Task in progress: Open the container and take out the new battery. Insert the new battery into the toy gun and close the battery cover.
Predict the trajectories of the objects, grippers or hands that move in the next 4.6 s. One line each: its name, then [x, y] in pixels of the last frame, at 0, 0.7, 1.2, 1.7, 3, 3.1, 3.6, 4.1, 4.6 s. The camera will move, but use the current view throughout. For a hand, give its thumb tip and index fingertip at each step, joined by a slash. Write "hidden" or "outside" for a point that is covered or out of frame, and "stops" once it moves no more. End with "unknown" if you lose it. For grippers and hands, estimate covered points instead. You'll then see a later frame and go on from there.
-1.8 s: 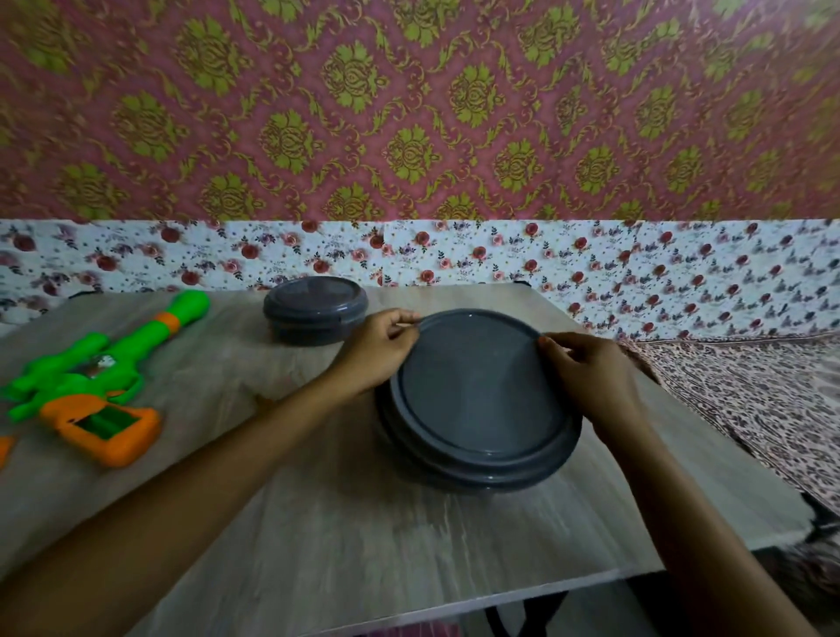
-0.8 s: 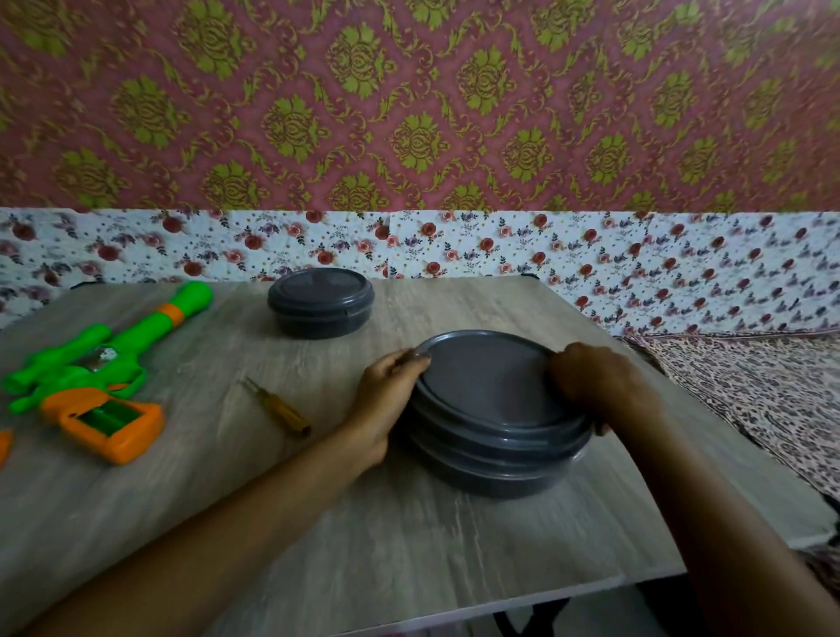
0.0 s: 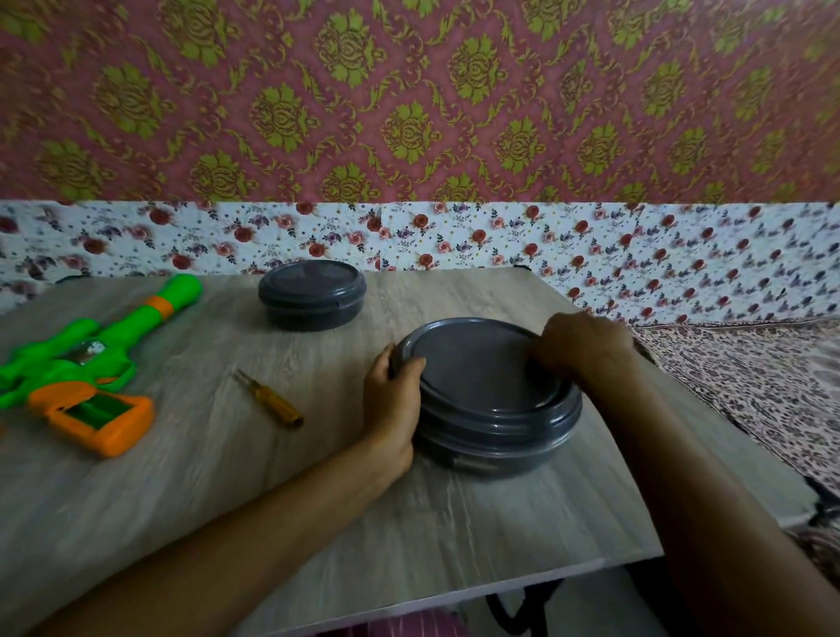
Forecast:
large grey round lid: [483, 372] [494, 371] [563, 384] [599, 402] [599, 402] [599, 402] [599, 402] [599, 402] hidden
large round container base: [488, 453] [500, 451] [567, 468] [548, 455] [548, 455] [548, 455] [548, 455] [548, 455] hidden
small grey round lid: [311, 281] [311, 281] [311, 281] [305, 274] [311, 292] [317, 267] [256, 286] [233, 299] [233, 299]
small clear plastic container: [312, 311] [312, 311] [312, 311] [312, 311] [322, 328] [318, 322] [309, 326] stops
dark AA battery: hidden hidden hidden hidden hidden [293, 308] [293, 308] [305, 329] hidden
left hand: [421, 356]/[413, 340] [433, 361]/[409, 341] [503, 360]/[481, 342] [342, 288]/[337, 269] [330, 311]/[326, 297] [320, 270]/[314, 260] [205, 279]/[214, 282] [184, 291]/[181, 289] [32, 408]/[51, 380]
right hand: [532, 343]/[554, 351] [514, 326]/[517, 325] [614, 347]/[616, 353] [391, 296]/[389, 274] [319, 352]/[368, 283] [319, 351]/[358, 287] [315, 321]/[332, 328] [313, 324]/[311, 321] [224, 288]/[220, 274]

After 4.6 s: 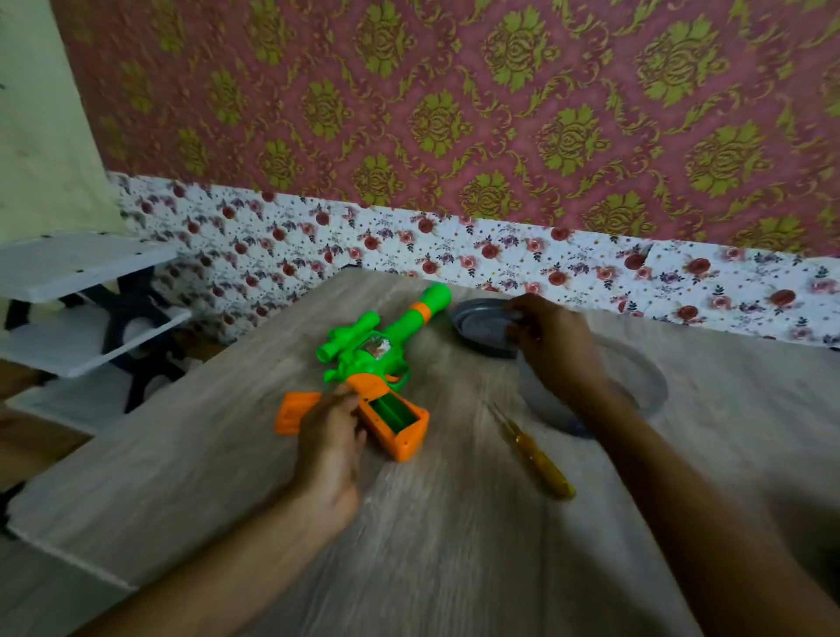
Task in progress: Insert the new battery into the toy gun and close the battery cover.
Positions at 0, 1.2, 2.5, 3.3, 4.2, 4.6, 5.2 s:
green and orange toy gun: [374, 364] [392, 340] [398, 337] [397, 335] [397, 339] [402, 336] [394, 335]
dark AA battery: hidden [437, 377] [407, 395] [402, 407] [411, 410] [414, 409] [402, 399]
dark AA battery: [589, 425] [589, 425] [589, 425] [589, 425] [589, 425] [589, 425] [526, 334]
left hand: [355, 396]/[366, 373] [384, 343]/[396, 346] [390, 343]/[404, 347] [398, 346]/[403, 344] [416, 387]/[405, 361] [421, 394]/[406, 354] [371, 347]/[406, 357]
right hand: [512, 322]/[508, 305] [432, 386]/[430, 369] [408, 395]/[403, 376] [402, 392]/[413, 385] [584, 400]/[583, 396] [588, 399]/[584, 401] [522, 347]/[524, 315]

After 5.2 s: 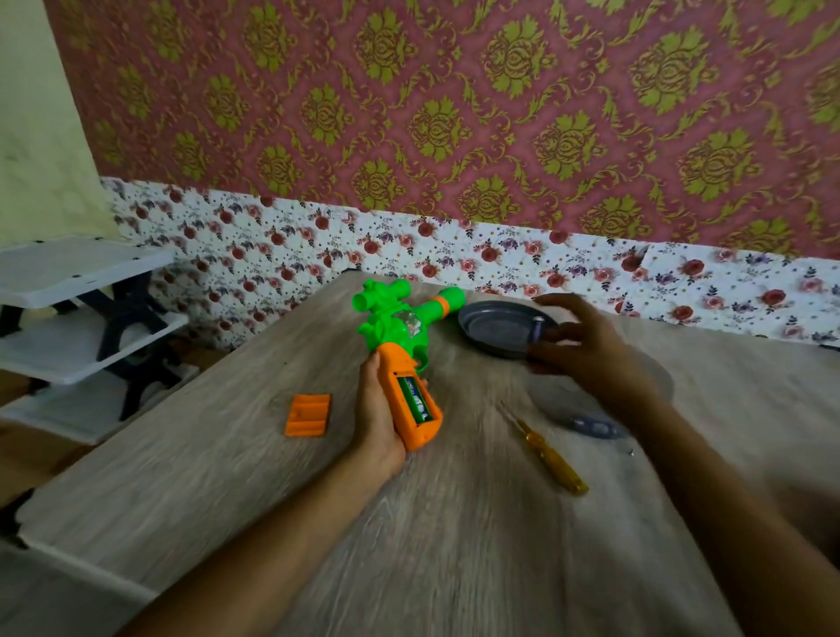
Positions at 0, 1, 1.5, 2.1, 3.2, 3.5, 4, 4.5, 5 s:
green and orange toy gun: [399, 338] [389, 343] [386, 343] [394, 344] [392, 343] [399, 339] [395, 343] [387, 352] [378, 360]
orange battery cover: [308, 415] [308, 415] [308, 415] [308, 415] [308, 415] [308, 415] [308, 415] [310, 405] [312, 395]
dark AA battery: [415, 399] [408, 400] [404, 400] [403, 400] hidden hidden [407, 403] [397, 402] [396, 404]
dark AA battery: [535, 334] [397, 393] [401, 390] [415, 397] hidden hidden [413, 400] [405, 401] [403, 404]
dark AA battery: [595, 427] [595, 427] [595, 427] [595, 427] [399, 395] [408, 394] [402, 403] [390, 406] [388, 408]
left hand: [381, 349]/[415, 358] [374, 355]/[419, 364] [374, 355]/[411, 360] [375, 358]/[408, 368] [373, 357]/[413, 365] [383, 354]/[419, 360] [402, 406]/[412, 379] [351, 386]/[344, 361] [310, 385]/[308, 372]
right hand: [531, 347]/[532, 315] [408, 407]/[394, 390] [406, 383]/[401, 375] [582, 397]/[571, 392] [412, 409]/[406, 399] [424, 416]/[412, 407] [418, 409]/[409, 392] [413, 399]/[403, 389] [390, 409]/[392, 400]

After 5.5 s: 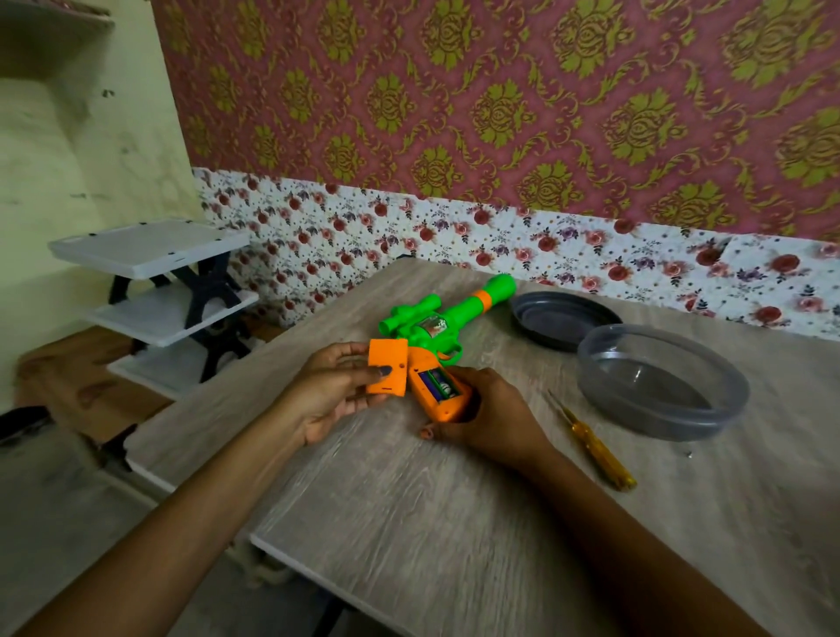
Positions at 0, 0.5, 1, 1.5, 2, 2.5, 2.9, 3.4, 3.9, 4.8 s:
green and orange toy gun: [428, 339] [428, 340] [429, 341] [429, 342] [437, 325] [446, 332] [446, 336] [444, 335] [448, 336] [453, 331]
orange battery cover: [387, 366] [393, 391] [421, 395] [444, 393] [444, 384] [460, 405] [463, 408] [460, 407] [464, 409] [473, 410]
tiny metal screw: [688, 454] [688, 454] [688, 454] [688, 454] [688, 454] hidden hidden hidden hidden [473, 398]
left hand: [386, 373]/[383, 349] [393, 387]/[405, 367] [410, 385]/[400, 370] [436, 375]/[428, 379] [434, 358]/[437, 342] [467, 375]/[448, 352] [457, 396]/[443, 335] [463, 379]/[442, 334] [460, 396]/[440, 329] [460, 386]/[435, 325]
right hand: [417, 432]/[439, 360] [419, 430]/[434, 364] [417, 427]/[433, 372] [426, 425]/[439, 370] [432, 404]/[445, 381] [564, 428]/[571, 430] [676, 451]/[664, 453] [707, 474]/[703, 451] [692, 463]/[681, 470] [482, 399]/[491, 366]

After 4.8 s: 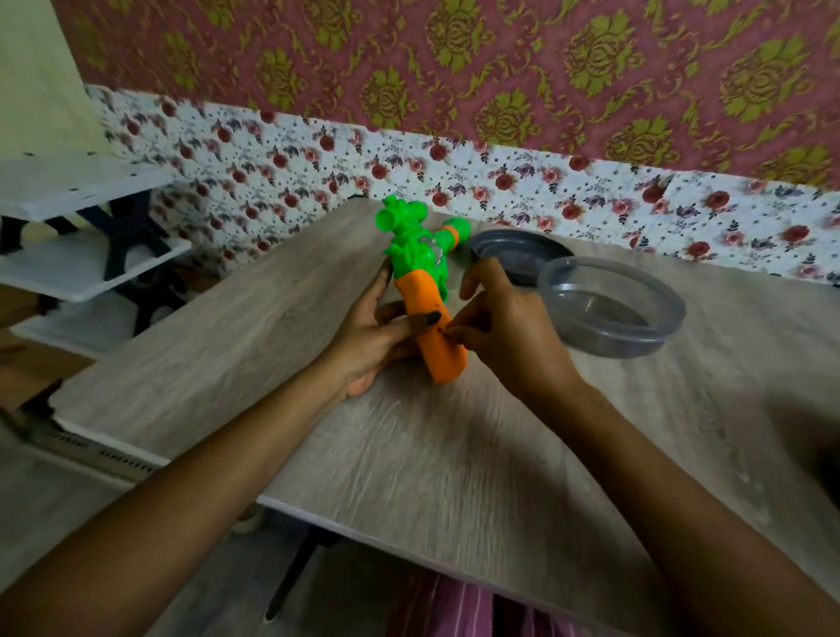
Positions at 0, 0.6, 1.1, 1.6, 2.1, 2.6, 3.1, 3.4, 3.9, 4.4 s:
yellow screwdriver: [557, 370] [557, 370] [557, 370] [541, 355] [504, 323] [497, 320] [502, 320] [503, 325] [509, 347] [499, 338]
left hand: [428, 321]/[398, 261] [430, 322]/[392, 259] [446, 320]/[395, 255] [428, 324]/[399, 259] [420, 309]/[388, 256] [424, 310]/[388, 252] [442, 306]/[394, 246] [453, 319]/[400, 244] stops
right hand: [452, 331]/[462, 295] [449, 329]/[465, 301] [434, 341]/[439, 325] [539, 348]/[547, 339] [506, 326]/[506, 309] [503, 323]/[502, 305] [498, 325]/[503, 312] [495, 326]/[503, 313] [477, 366]/[480, 329] [488, 323]/[490, 319]

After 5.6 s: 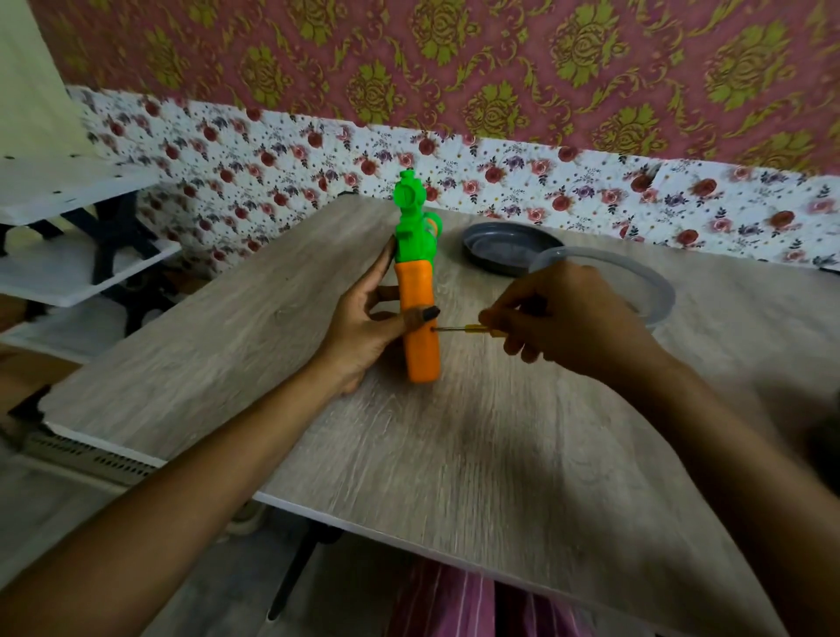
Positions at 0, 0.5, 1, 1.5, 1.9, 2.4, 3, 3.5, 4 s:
right hand: [479, 315]/[482, 314] [478, 346]/[479, 315] [477, 308]/[479, 314] [476, 348]/[477, 316] [476, 327]/[481, 315] [477, 314]/[479, 334] [480, 343]/[482, 321] [478, 345]/[483, 319] [476, 349]/[486, 329]

